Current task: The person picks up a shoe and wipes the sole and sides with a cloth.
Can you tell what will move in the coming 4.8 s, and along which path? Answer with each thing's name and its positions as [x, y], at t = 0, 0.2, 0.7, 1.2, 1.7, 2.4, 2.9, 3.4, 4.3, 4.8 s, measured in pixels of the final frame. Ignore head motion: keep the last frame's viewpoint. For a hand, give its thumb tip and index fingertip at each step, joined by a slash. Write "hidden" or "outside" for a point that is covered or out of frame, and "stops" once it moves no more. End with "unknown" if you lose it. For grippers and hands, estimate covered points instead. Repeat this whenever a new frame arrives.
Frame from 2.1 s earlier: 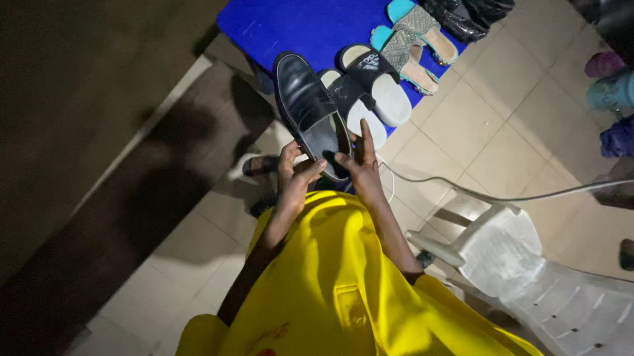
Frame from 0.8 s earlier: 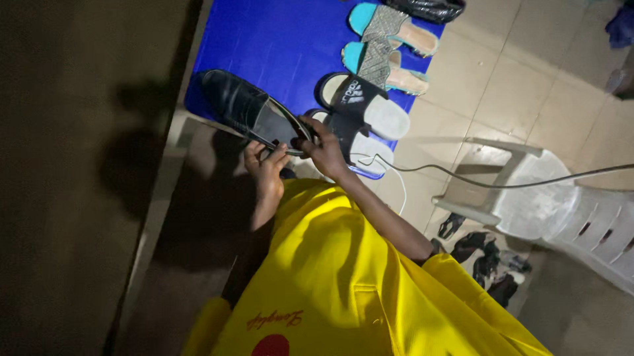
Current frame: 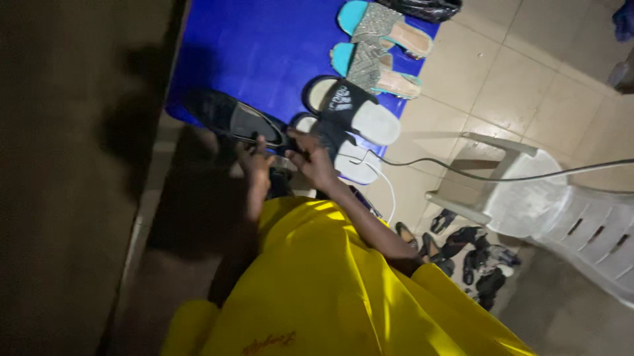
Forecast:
left hand: [263, 137]/[248, 137] [261, 127]/[250, 126] [262, 145]/[257, 137] [277, 158]/[260, 149] [289, 167]/[287, 139] [397, 241]/[418, 221] [446, 271]/[465, 247] [487, 243]/[509, 224] [608, 172]/outside outside
right hand: [289, 155]/[290, 134] [310, 160]/[305, 145] [310, 186]/[302, 169] [314, 167]/[310, 156] [300, 178]/[314, 152] [396, 248]/[418, 235] [444, 276]/[469, 268] [488, 247]/[513, 238] [598, 171]/outside outside

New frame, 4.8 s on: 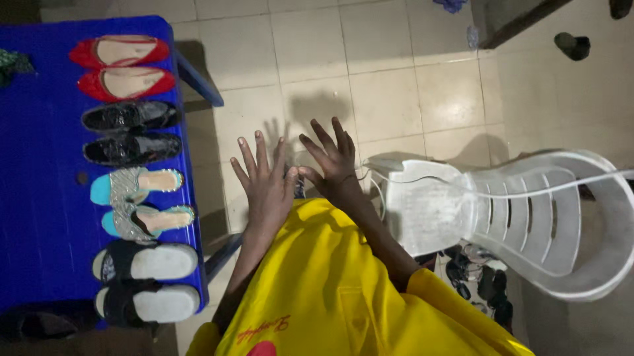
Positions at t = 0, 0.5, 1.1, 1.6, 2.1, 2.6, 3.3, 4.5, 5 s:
left hand: [296, 169]/[281, 141] [249, 69]/[211, 40] [162, 5]/outside [188, 57]/[149, 74] [270, 142]/[268, 189] [317, 223]/[322, 268] [325, 283]/[357, 320] outside outside
right hand: [298, 171]/[302, 138] [256, 78]/[251, 43] [177, 24]/outside [194, 58]/[146, 50] [269, 139]/[253, 163] [314, 222]/[303, 258] [328, 302]/[330, 351] outside outside

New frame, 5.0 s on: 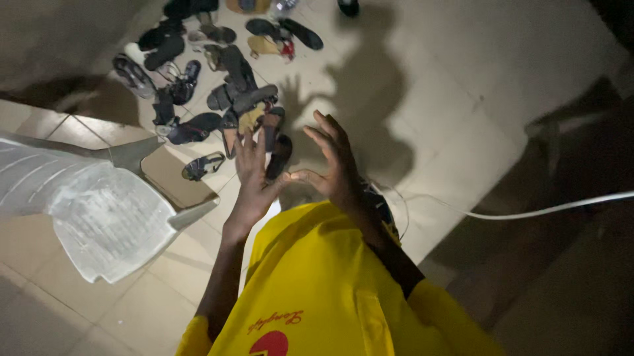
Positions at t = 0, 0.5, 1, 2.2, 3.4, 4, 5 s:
left hand: [293, 177]/[262, 132] [349, 77]/[334, 39] outside outside outside outside outside
right hand: [292, 177]/[307, 129] [353, 74]/[354, 4] outside outside outside outside outside

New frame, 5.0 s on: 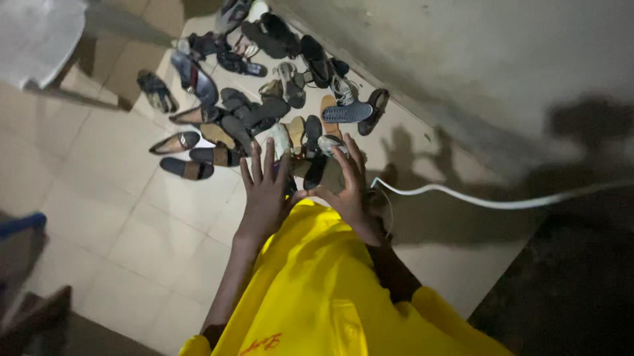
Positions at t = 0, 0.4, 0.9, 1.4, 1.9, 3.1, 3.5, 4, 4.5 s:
black leather loafer: [316, 59] [316, 59] [316, 59] [316, 59] [311, 71] [249, 79] [267, 146] [265, 199] [209, 264]
left hand: [309, 192]/[287, 148] [303, 64]/[297, 47] [308, 71]/[303, 68] [318, 76]/[317, 73] [311, 79]/[311, 79] [241, 107]/[240, 95] [271, 199]/[267, 177] [282, 258]/[281, 246] outside/[209, 335]
right hand: [308, 188]/[335, 145] [305, 73]/[328, 63] [312, 68]/[319, 72] [314, 79]/[320, 85] [314, 81]/[317, 88] [271, 111]/[277, 89] [278, 175]/[276, 148] [295, 264]/[286, 232] [234, 342]/[220, 313]

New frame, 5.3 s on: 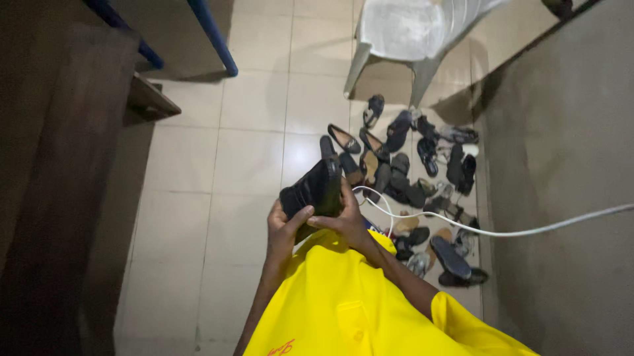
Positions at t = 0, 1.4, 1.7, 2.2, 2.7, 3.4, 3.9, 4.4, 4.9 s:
black leather loafer: [315, 190] [243, 19] outside outside outside outside outside outside outside
left hand: [312, 210]/[307, 193] [247, 8]/outside outside outside outside outside outside outside outside
right hand: [312, 221]/[325, 176] [233, 34]/outside outside outside outside outside outside outside outside

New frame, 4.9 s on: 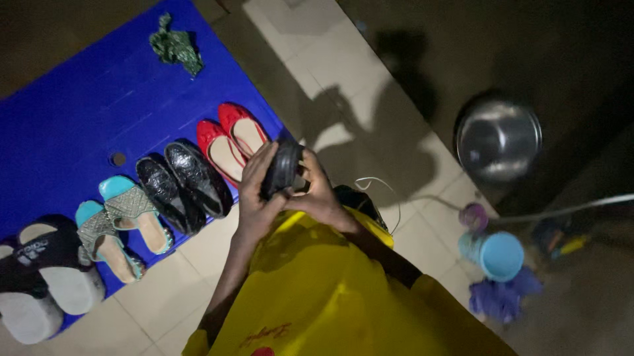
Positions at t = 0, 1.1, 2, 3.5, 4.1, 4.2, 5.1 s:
black leather loafer: [283, 171] [303, 51] [193, 21] [233, 66] [220, 51] [223, 56] outside
green patterned cloth: [176, 46] [176, 46] [176, 46] [187, 42] [185, 36] [181, 33] outside
left hand: [284, 194]/[273, 143] [327, 66]/[294, 37] [211, 11]/[169, 12] [233, 53]/[203, 65] [207, 50]/[231, 77] [216, 53]/[244, 73] outside
right hand: [281, 204]/[291, 149] [316, 53]/[299, 37] [203, 22]/[186, 32] [190, 33]/[178, 45] [188, 29]/[178, 41] [184, 28]/[174, 40] outside

